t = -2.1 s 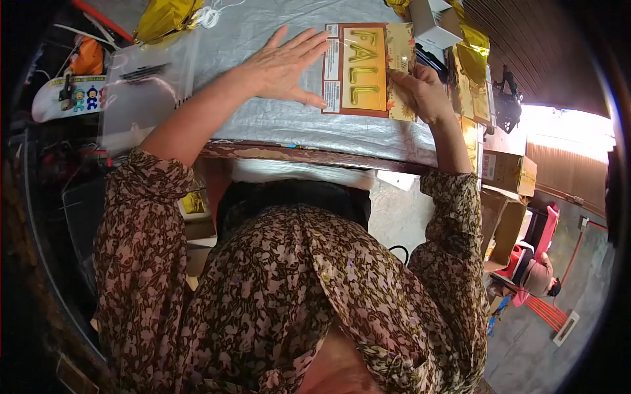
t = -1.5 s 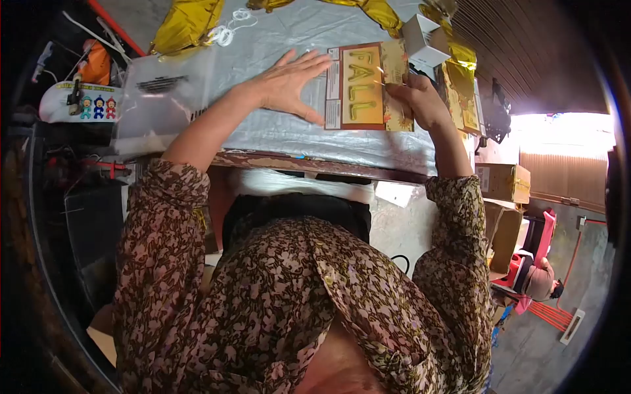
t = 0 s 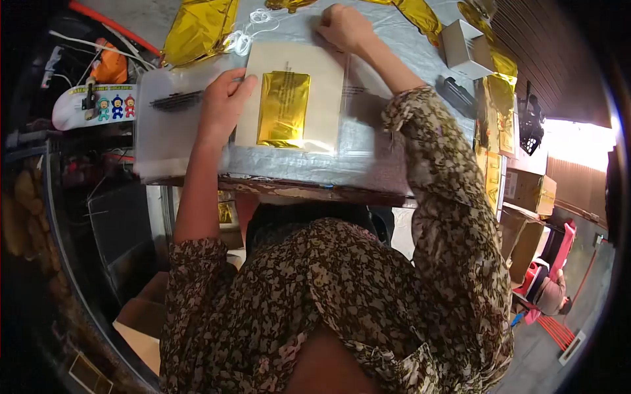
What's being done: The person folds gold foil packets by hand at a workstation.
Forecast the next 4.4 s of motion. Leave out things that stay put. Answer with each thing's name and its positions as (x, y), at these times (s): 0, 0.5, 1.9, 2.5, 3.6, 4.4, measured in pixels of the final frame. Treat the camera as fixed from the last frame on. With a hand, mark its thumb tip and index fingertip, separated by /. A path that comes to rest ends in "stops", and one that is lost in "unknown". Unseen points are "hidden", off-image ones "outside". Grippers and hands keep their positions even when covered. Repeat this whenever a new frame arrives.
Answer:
clear plastic bag with FALL card: (293, 97) (303, 92) (329, 99) (338, 98) (340, 97) (261, 51)
folded gold foil balloon packet: (283, 109) (298, 106) (326, 116) (336, 116) (436, 98) (358, 59)
small coil of white string: hidden hidden (360, 98) (368, 100) (339, 102) (259, 51)
left hand: (256, 82)/(250, 76) (275, 81)/(279, 74) (305, 90)/(307, 78) (310, 89)/(315, 79) (311, 88)/(313, 83) (230, 36)/(236, 34)
right hand: (322, 21)/(326, 19) (365, 93)/(354, 90) (371, 95)/(363, 97) (361, 101)/(359, 100) (452, 111)/(443, 94) (391, 67)/(376, 52)

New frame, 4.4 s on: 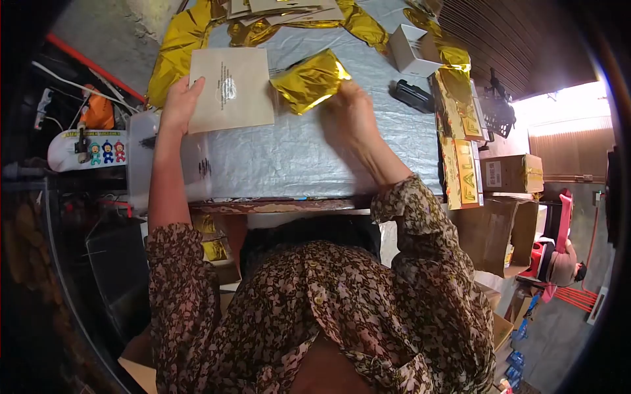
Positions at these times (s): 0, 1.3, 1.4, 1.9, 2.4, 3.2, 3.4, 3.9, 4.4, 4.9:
folded gold foil balloon packet: (310, 81) (345, 109) (342, 108) (345, 115) (344, 118) (348, 119) (348, 117) (347, 108) (345, 105) (344, 100)
left hand: (202, 78)/(207, 76) (335, 116)/(321, 82) (327, 116)/(312, 76) (316, 129)/(317, 115) (329, 109)/(334, 100) (314, 138)/(344, 127) (316, 136)/(343, 126) (325, 135)/(336, 122) (321, 135)/(318, 123) (332, 133)/(326, 121)
right hand: (339, 81)/(324, 72) (373, 91)/(368, 93) (368, 90)/(364, 92) (364, 109)/(371, 91) (363, 125)/(361, 111) (382, 136)/(362, 126) (379, 137)/(363, 127) (373, 138)/(368, 127) (369, 137)/(368, 125) (367, 133)/(365, 121)

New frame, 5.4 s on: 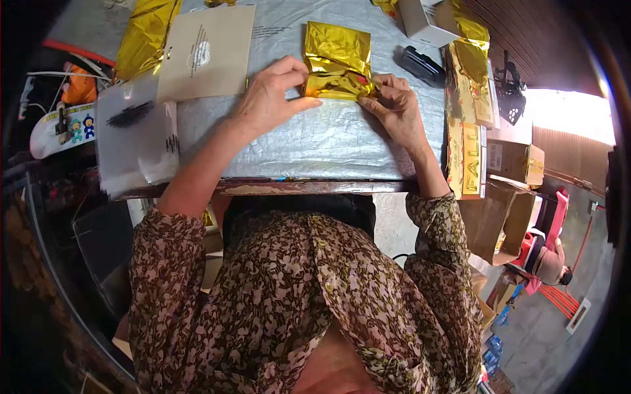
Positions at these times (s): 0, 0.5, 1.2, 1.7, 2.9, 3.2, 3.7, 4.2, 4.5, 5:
folded gold foil balloon packet: (337, 62) (337, 61) (334, 64) (334, 63) (337, 63) (336, 64) (337, 67) (336, 69) (340, 72) (338, 76)
left hand: (316, 105)/(306, 86) (312, 95)/(306, 84) (317, 93)/(300, 89) (315, 93)/(297, 90) (313, 97)/(305, 82) (311, 99)/(305, 84) (315, 102)/(312, 87) (311, 104)/(315, 92) stops
right hand: (363, 101)/(364, 94) (361, 100)/(364, 97) (360, 98)/(366, 94) (366, 94)/(370, 93) (368, 93)/(369, 84) (369, 94)/(367, 91) (366, 104)/(366, 100) (368, 107)/(366, 91) (387, 94)/(380, 75) (372, 99)/(357, 80)

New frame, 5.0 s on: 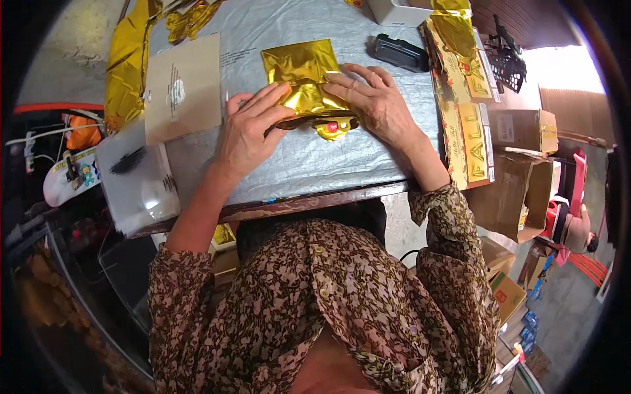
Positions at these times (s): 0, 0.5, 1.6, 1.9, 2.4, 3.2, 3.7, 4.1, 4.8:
folded gold foil balloon packet: (307, 87) (309, 106) (312, 109) (313, 103) (312, 90) (308, 86) (305, 85) (302, 87) (308, 88)
left hand: (279, 127)/(286, 113) (256, 93)/(274, 70) (276, 128)/(300, 109) (276, 123)/(287, 112) (276, 122)/(286, 110) (278, 126)/(275, 113) (281, 117)/(277, 110) (282, 118)/(272, 117) (278, 118)/(273, 116)
right hand: (349, 102)/(327, 86) (350, 108)/(325, 90) (350, 109)/(329, 89) (355, 106)/(330, 90) (364, 126)/(352, 105) (348, 122)/(348, 108) (337, 113)/(344, 109) (336, 117)/(345, 109) (346, 120)/(355, 114)

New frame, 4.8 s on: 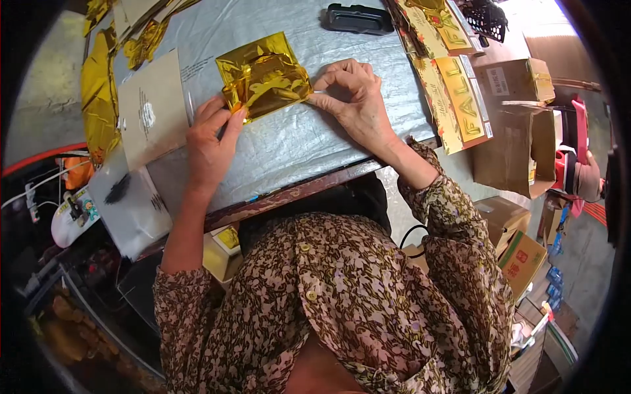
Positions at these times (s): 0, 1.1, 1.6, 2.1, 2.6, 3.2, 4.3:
left hand: (241, 116)/(236, 115) (253, 131)/(239, 100) (248, 128)/(241, 117) (243, 121)/(237, 118) (248, 114)/(230, 99) (253, 110)/(229, 93) (238, 129)/(237, 123)
right hand: (310, 100)/(318, 93) (309, 99)/(304, 93) (304, 101)/(310, 99) (303, 97)/(310, 94) (303, 97)/(308, 93) (285, 147)/(264, 100) (275, 135)/(269, 84)

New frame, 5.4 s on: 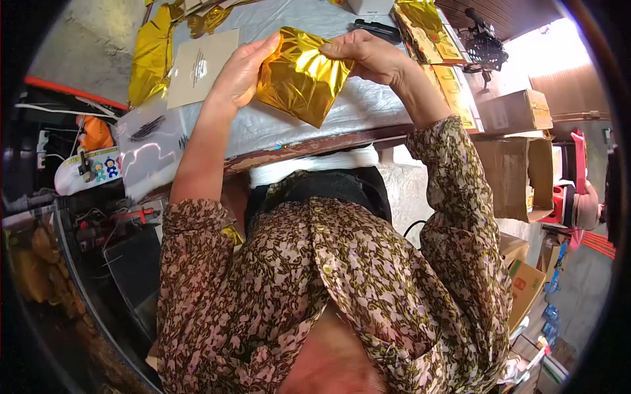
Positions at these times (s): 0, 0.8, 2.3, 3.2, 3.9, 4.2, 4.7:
folded gold foil balloon packet: (304, 76) (304, 63) stops
left hand: (278, 37)/(291, 42) (293, 98)/(275, 54) (282, 93)/(287, 87) (284, 86)/(278, 87) (286, 85)/(280, 87) (283, 87)/(278, 85) (282, 90)/(286, 70)
right hand: (322, 48)/(315, 58) (331, 94)/(336, 39) (344, 85)/(332, 76) (331, 80)/(333, 76) (321, 105)/(313, 65) (319, 109)/(311, 71) unknown

